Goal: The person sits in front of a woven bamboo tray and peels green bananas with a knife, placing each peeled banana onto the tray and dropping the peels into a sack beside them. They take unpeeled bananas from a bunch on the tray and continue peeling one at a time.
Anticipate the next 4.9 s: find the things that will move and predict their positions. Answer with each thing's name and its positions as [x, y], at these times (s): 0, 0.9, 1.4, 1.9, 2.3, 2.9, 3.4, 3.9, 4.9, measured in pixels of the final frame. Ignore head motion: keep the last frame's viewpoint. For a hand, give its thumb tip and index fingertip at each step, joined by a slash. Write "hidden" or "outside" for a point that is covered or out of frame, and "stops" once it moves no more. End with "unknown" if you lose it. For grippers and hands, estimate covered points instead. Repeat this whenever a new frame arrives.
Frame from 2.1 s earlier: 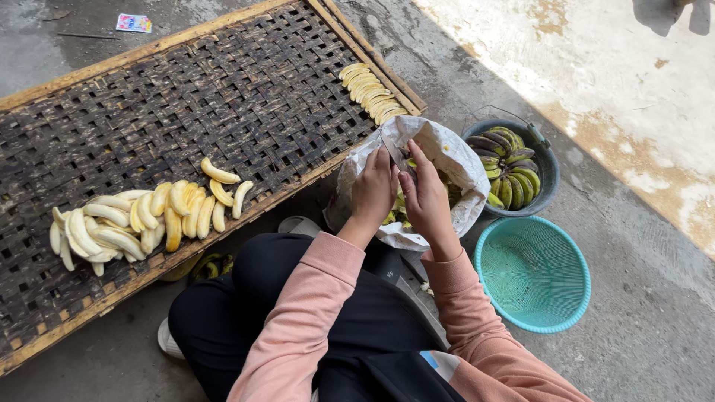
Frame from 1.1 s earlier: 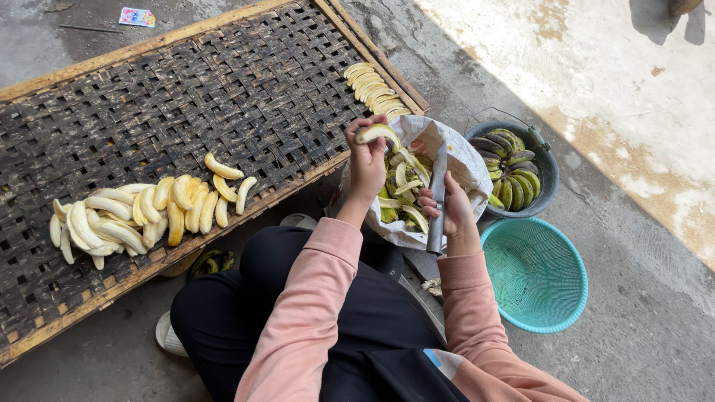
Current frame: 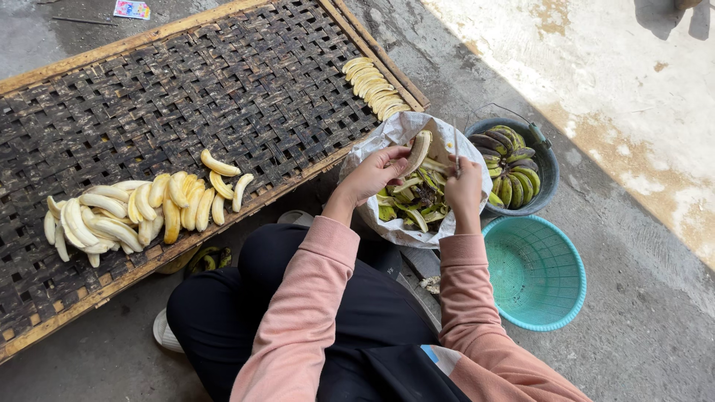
kitchen knife: [457, 169] [488, 150] [431, 168] [440, 155] [460, 162] [460, 164] [422, 199] [392, 189] hidden
small banana: [417, 153] [399, 180] [404, 183] [419, 164] [427, 161] [423, 160] [385, 165] [383, 168] [401, 164]
left hand: [408, 163]/[416, 156] [414, 177]/[411, 155] [380, 146]/[415, 139] [412, 150]/[426, 142] [430, 148]/[433, 146] [425, 140]/[429, 140] [366, 133]/[379, 133] [362, 134]/[373, 133] [393, 140]/[401, 140]
right hand: [454, 166]/[451, 157] [468, 138]/[460, 145] [410, 169]/[418, 153] [420, 168]/[421, 155] [441, 163]/[441, 158] [440, 164]/[442, 159] [418, 183]/[420, 159] [394, 192]/[390, 168] [406, 178]/[408, 146]

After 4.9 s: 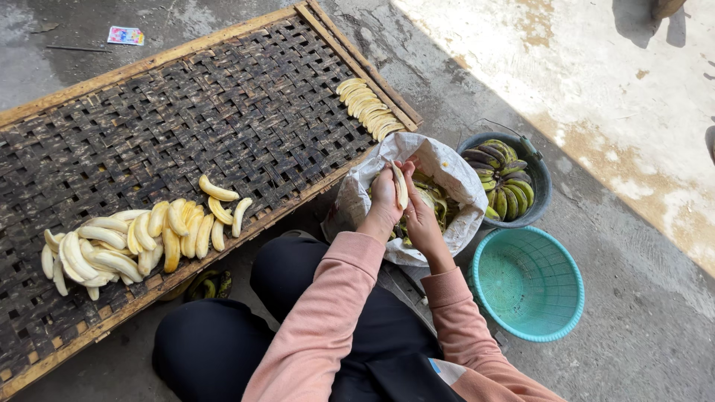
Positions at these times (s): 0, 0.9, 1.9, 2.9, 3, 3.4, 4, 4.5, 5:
kitchen knife: hidden hidden [499, 196] [435, 200] [419, 196] [434, 191] [436, 222] [401, 176] [433, 183]
small banana: [399, 185] [294, 164] hidden hidden hidden hidden hidden hidden hidden
small banana: hidden hidden hidden [410, 191] [409, 193] [413, 191] [350, 167] [383, 180] [404, 193]
left hand: [390, 161]/[397, 162] [301, 154]/[293, 155] [278, 156]/[268, 137] [419, 201]/[403, 183] [414, 202]/[407, 184] [410, 198]/[419, 182] [341, 164]/[345, 153] [372, 178]/[387, 166] [396, 187]/[429, 200]
right hand: [404, 201]/[405, 170] [439, 196]/[460, 171] [484, 206]/[501, 208] [436, 217]/[447, 190] [424, 216]/[439, 187] [433, 199]/[431, 189] [445, 198]/[433, 209] [399, 183]/[401, 181] [425, 186]/[425, 185]

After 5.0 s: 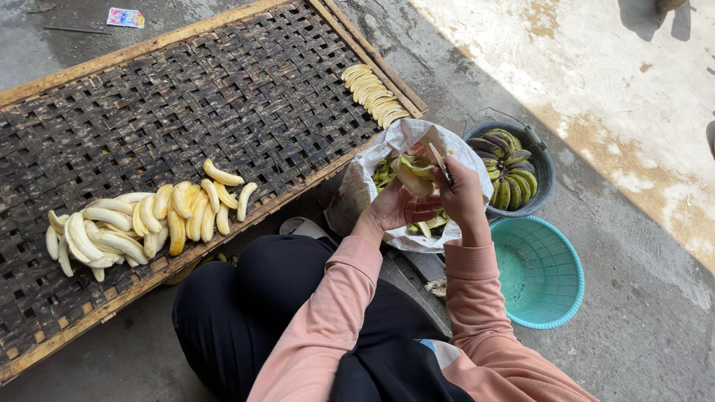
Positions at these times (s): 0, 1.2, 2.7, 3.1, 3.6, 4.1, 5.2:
kitchen knife: [441, 166] [374, 200] hidden [366, 185] [539, 165] [522, 162] [500, 173]
small banana: [412, 176] [355, 176] [350, 179] [312, 188] [231, 172] [250, 147] [250, 147]
left hand: [404, 171]/[436, 184] [330, 154]/[345, 152] [325, 148]/[350, 147] [313, 166]/[312, 157] [200, 148]/[209, 149] [380, 163]/[392, 154] [413, 171]/[418, 160]
right hand: [434, 169]/[434, 168] [379, 212]/[372, 185] [360, 189]/[358, 159] [335, 175]/[317, 142] [532, 171]/[543, 169] [513, 162]/[520, 158] [498, 149]/[497, 150]

